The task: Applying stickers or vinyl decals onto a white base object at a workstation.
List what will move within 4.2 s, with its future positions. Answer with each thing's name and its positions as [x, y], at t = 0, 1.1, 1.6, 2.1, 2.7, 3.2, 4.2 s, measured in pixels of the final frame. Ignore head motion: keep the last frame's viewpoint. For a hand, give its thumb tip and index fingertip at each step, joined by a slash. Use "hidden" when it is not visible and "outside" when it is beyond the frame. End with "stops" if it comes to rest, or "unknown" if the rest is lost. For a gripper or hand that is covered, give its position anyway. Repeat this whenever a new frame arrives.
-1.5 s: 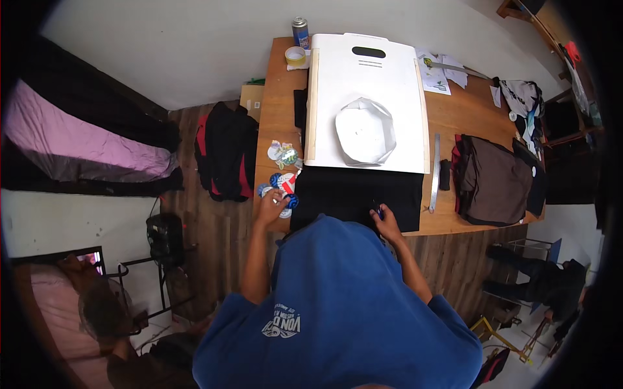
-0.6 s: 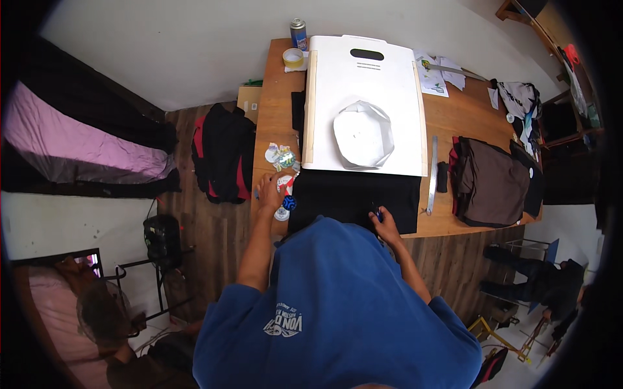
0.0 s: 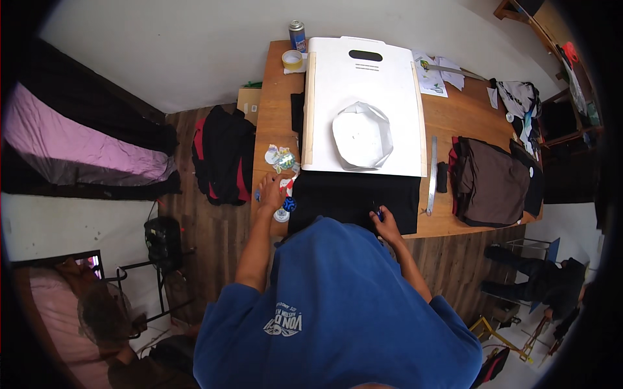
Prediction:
left hand: [280, 187]/[281, 176] [274, 182]/[272, 174] [268, 177]/[264, 161] [269, 181]/[266, 164] [262, 173]/[259, 165] [267, 171]/[267, 166] [277, 217]/[276, 214]

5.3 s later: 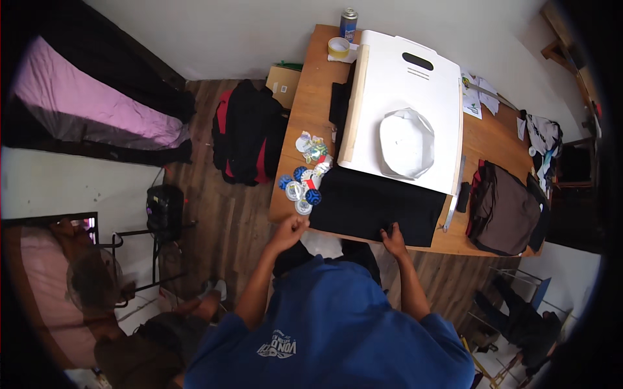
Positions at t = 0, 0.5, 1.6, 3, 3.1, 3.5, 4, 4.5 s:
black and blue thread snips: [388, 231] [395, 215] [381, 208] [378, 210] [378, 211] [382, 210] [421, 158] [405, 170]
white paper bowl: [406, 144] [406, 144] [406, 144] [406, 144] [406, 144] [406, 144] [406, 144] [392, 133]
round white patch with blue and green logo: hidden hidden hidden hidden hidden [301, 137] [344, 140] [339, 145]
left hand: [304, 220]/[298, 225] [317, 159]/[312, 155] [299, 166]/[296, 164] [305, 156]/[301, 150] [304, 152]/[299, 148] [296, 138]/[296, 138] [337, 140]/[340, 132] [333, 142]/[334, 141]
right hand: [379, 226]/[386, 224] [383, 218]/[394, 212] [373, 212]/[377, 210] [373, 215]/[374, 212] [373, 215]/[374, 213] [373, 213]/[375, 211] [409, 153]/[408, 150] [390, 161]/[396, 156]

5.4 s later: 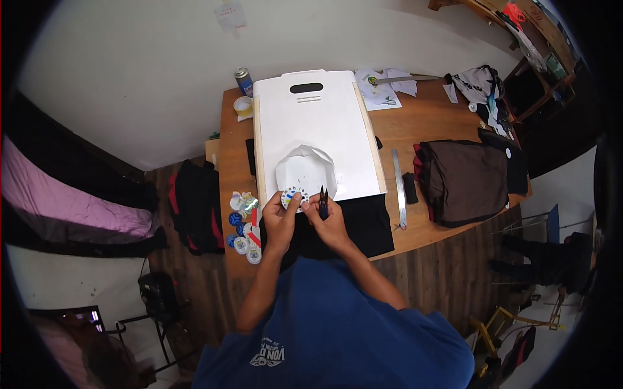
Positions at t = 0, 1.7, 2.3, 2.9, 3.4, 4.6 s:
right hand: [300, 203]/[302, 203] [317, 201]/[305, 214] [320, 199]/[308, 210] [321, 198]/[306, 205] [315, 203]/[307, 220] [317, 202]/[309, 218]

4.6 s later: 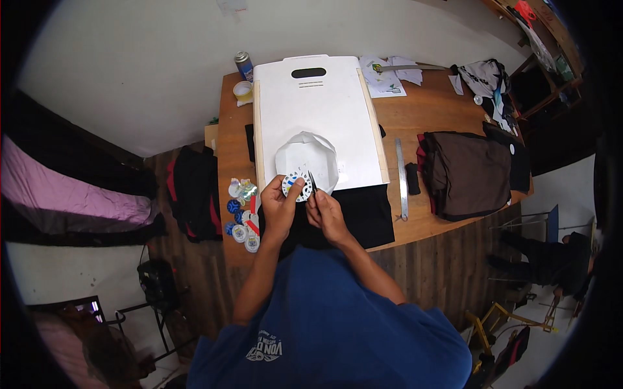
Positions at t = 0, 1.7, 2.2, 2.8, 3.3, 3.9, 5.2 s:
black and blue thread snips: [313, 186] [312, 185] [312, 186] [315, 184] [311, 186] [309, 187] [339, 189]
left hand: [296, 176]/[295, 178] [297, 178]/[296, 179] [297, 179]/[295, 180] [296, 178]/[295, 180] [297, 179]/[295, 181] [296, 179]/[294, 181] [303, 188]/[305, 186]
right hand: [316, 190]/[308, 206] [315, 190]/[306, 206] [315, 191]/[307, 207] [317, 189]/[309, 206] [314, 191]/[307, 207] [312, 191]/[306, 208] [313, 189]/[314, 188]

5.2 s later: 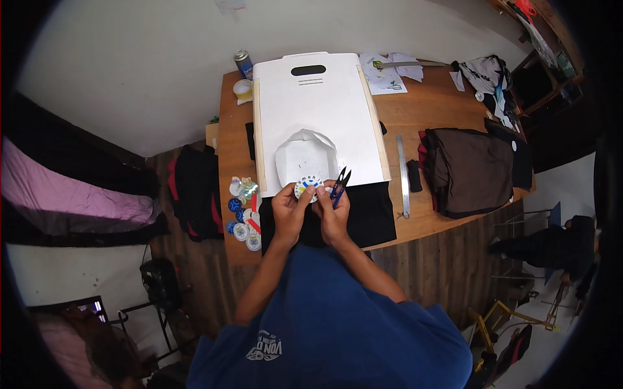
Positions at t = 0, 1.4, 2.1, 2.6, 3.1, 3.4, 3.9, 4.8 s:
black and blue thread snips: [340, 187] [313, 185] stops
round white patch with blue and green logo: [309, 189] [296, 186] stops
right hand: [314, 187]/[315, 186] [317, 191]/[305, 205] [317, 190]/[306, 204] [317, 191]/[306, 205] [309, 191]/[305, 192] [309, 193]/[303, 197] [316, 193]/[306, 206] [317, 192]/[308, 207]

